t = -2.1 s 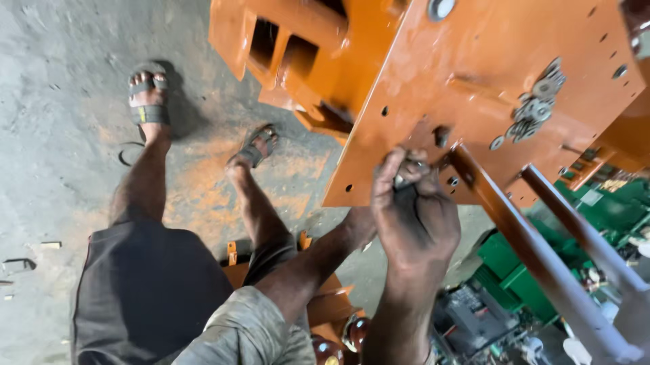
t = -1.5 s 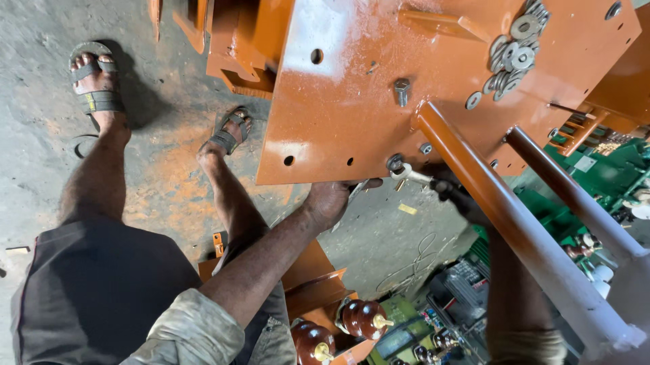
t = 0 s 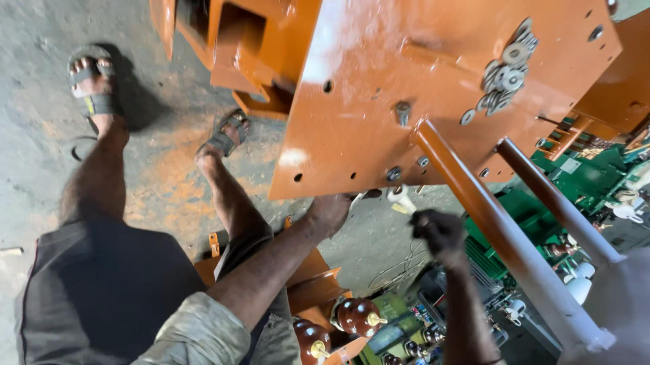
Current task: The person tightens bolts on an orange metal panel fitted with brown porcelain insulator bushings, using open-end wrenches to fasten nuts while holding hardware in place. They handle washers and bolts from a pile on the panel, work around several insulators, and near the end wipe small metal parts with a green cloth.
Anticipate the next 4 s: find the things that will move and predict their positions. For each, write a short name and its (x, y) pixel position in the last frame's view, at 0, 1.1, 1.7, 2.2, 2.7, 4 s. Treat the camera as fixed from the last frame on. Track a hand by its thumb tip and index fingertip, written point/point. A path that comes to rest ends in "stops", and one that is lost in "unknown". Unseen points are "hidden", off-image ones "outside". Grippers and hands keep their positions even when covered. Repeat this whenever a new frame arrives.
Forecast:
silver open-end wrench: (406, 206) (343, 216) (415, 174) (395, 201) (367, 212) (375, 207)
silver open-end wrench: (355, 201) hidden hidden (373, 195) (345, 219) (328, 232)
left hand: (377, 173)/(385, 163) (394, 180)/(403, 166) (383, 187)/(390, 167) (395, 193)/(406, 168) (388, 187)/(398, 166) (400, 176)/(411, 159)
right hand: (420, 208)/(412, 216) (367, 201)/(358, 200) (430, 179)/(428, 178) (388, 203)/(385, 216) (353, 241)/(338, 233) (357, 233)/(350, 221)

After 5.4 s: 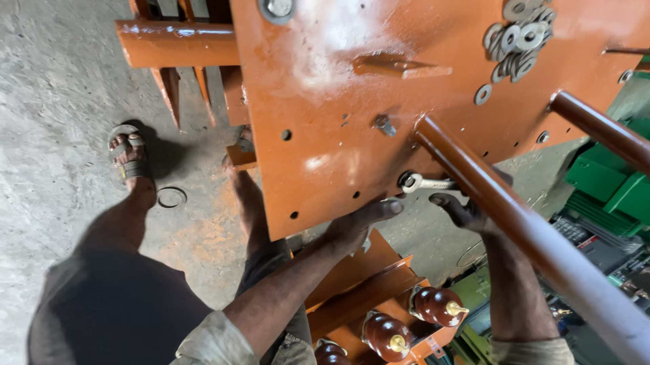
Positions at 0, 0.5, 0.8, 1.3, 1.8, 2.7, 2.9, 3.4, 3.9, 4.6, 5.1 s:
silver open-end wrench: (439, 185) (409, 210) (393, 219) (420, 206) (409, 208) (282, 322) (347, 283) (424, 200) (418, 187) (438, 182) (391, 229)
silver open-end wrench: (367, 239) (367, 235) (367, 232) (367, 228) (365, 241) (368, 218) (368, 221) (364, 223) (360, 226) hidden hidden
left hand: (401, 201)/(408, 178) (419, 167)/(428, 153) (402, 169)/(416, 163) (378, 190)/(364, 216) (388, 174)/(409, 181) (383, 165)/(402, 153) (390, 171)/(406, 157) (378, 183)/(397, 187) (367, 195)/(367, 208) (415, 183)/(413, 171) (411, 187)/(414, 176)
right hand: (444, 188)/(456, 167) (398, 230)/(402, 232) (383, 250)/(379, 245) (438, 207)/(444, 199) (407, 219)/(410, 230) (285, 344)/(273, 341) (346, 305)/(335, 301) (433, 211)/(439, 210) (456, 178)/(451, 167) (429, 189)/(459, 162) (379, 246)/(377, 246)

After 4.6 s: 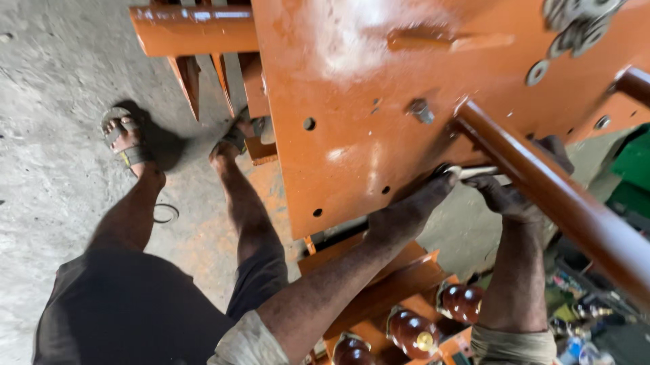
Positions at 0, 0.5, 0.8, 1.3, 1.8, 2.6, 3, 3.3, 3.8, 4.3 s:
silver open-end wrench: (479, 171) (422, 223) (400, 229) (326, 261) (300, 143) (201, 105) outside (206, 217) (179, 141) outside
silver open-end wrench: hidden hidden hidden (167, 232) (124, 44) (130, 86) (92, 65) (127, 87) (117, 91) (132, 52)
steel hex bolt: (446, 172) (440, 174) (426, 183) (449, 177) stops
steel hex bolt: outside outside outside outside (289, 30) (276, 73) (260, 103) (221, 148) (251, 98) (243, 84)
left hand: (455, 173)/(452, 160) (450, 178)/(451, 165) (440, 206)/(433, 200) (211, 192)/(229, 159) (222, 52)/(229, 73) (243, 89)/(251, 113) (245, 66)/(254, 76) (216, 78)/(231, 91) (211, 95)/(217, 109) (207, 51)/(222, 66)
right hand: (469, 179)/(504, 149) (410, 242)/(408, 241) (401, 239)/(396, 236) (331, 269)/(336, 269) (317, 164)/(323, 171) (127, 106)/(67, 73) outside (222, 245)/(207, 250) (180, 151)/(105, 131) outside

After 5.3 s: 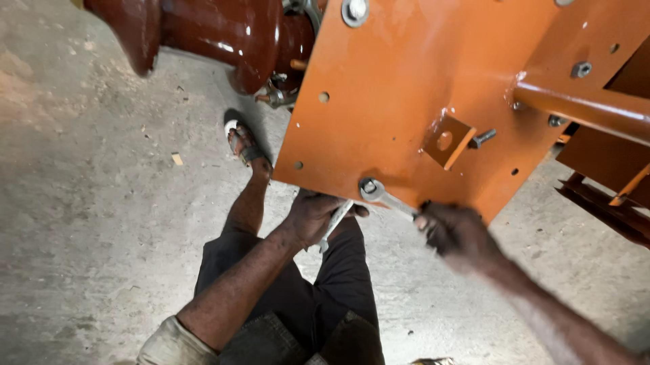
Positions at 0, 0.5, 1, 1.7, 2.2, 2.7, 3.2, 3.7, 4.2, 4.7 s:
silver open-end wrench: (402, 208) (374, 255) (349, 206) (404, 240) (378, 234) (370, 278) (346, 216) (379, 246) (377, 221) (379, 213)
silver open-end wrench: (335, 220) (321, 255) (327, 246) (337, 230) (331, 238) (335, 234) (340, 230) (340, 231) (339, 232) (311, 233)
steel hex bolt: (370, 188) (382, 219) (371, 196) (373, 200) (374, 202) (380, 229) (375, 201) (369, 199) (358, 197) (372, 188)
left hand: (344, 194)/(352, 182) (359, 230)/(366, 216) (334, 250)/(343, 231) (345, 211)/(354, 185) (350, 221)/(362, 207) (368, 251)/(380, 232) (317, 271)/(332, 246) (353, 201)/(358, 188) (364, 204)/(362, 192) (377, 173)/(375, 178)
right hand: (417, 225)/(411, 227) (351, 278)/(356, 294) (309, 209)/(296, 226) (426, 249)/(417, 250) (387, 247)/(378, 255) (349, 271)/(343, 288) (302, 217)/(293, 242) (378, 265)/(375, 266) (382, 236)/(388, 248) (368, 222)/(387, 213)

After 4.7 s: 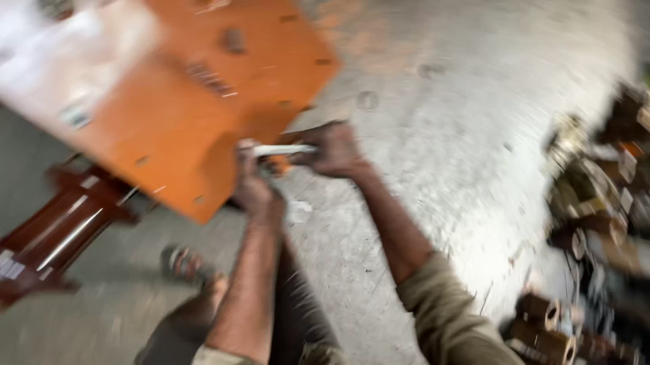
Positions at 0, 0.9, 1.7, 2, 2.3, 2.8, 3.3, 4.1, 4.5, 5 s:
silver open-end wrench: (284, 150) (300, 188) (188, 193) (167, 151) (177, 155) (193, 172) (191, 170) (204, 156) (198, 129) (183, 124)
silver open-end wrench: (277, 215) (273, 251) (33, 200) (58, 189) (67, 188) (78, 194) hidden hidden hidden hidden
steel hex bolt: (76, 117) (76, 117) (76, 117) (78, 124) (94, 132) (110, 142) (104, 136) (85, 130) stops
left hand: (243, 140)/(252, 141) (266, 216)/(270, 205) (79, 166)/(103, 163) (103, 167)/(125, 160) (108, 160)/(130, 154) (113, 167)/(133, 168) (128, 162)/(144, 155) (122, 168)/(130, 149) (126, 164)/(130, 150) (109, 168)/(117, 143)
right hand: (288, 163)/(288, 142) (297, 202)/(306, 205) (206, 196)/(216, 196) (176, 149)/(190, 147) (189, 149)/(199, 145) (203, 168)/(210, 163) (173, 179)/(203, 170) (195, 156)/(212, 159) (169, 145)/(188, 127) (150, 132)/(173, 111)

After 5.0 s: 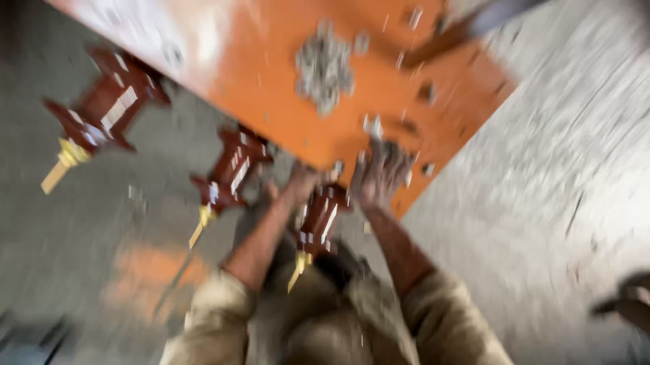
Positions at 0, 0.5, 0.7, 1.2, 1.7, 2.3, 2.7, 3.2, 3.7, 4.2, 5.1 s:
silver open-end wrench: (381, 142) (379, 135) (378, 137) (379, 142) (378, 147) (377, 148) (383, 154) (377, 149) (329, 198) (257, 231) (323, 187)
silver open-end wrench: hidden hidden hidden hidden (297, 199) (294, 189) (253, 208) (187, 238) (202, 213) (255, 175) (162, 161)
left hand: (336, 176)/(331, 153) (338, 156)/(333, 147) (337, 158)/(331, 142) (333, 159)/(329, 149) (328, 163)/(322, 153) (319, 151)/(318, 154) (321, 145)/(322, 145) (240, 201)/(243, 214) (249, 182)/(253, 202) (288, 178)/(277, 185) (208, 164)/(204, 167)
right hand: (360, 151)/(375, 134) (361, 149)/(371, 134) (359, 152)/(369, 136) (360, 155)/(371, 141) (363, 157)/(380, 145) (371, 153)/(395, 148) (330, 124)/(344, 107) (377, 164)/(391, 146) (326, 203)/(316, 198) (223, 250)/(268, 223) (303, 185)/(299, 188)

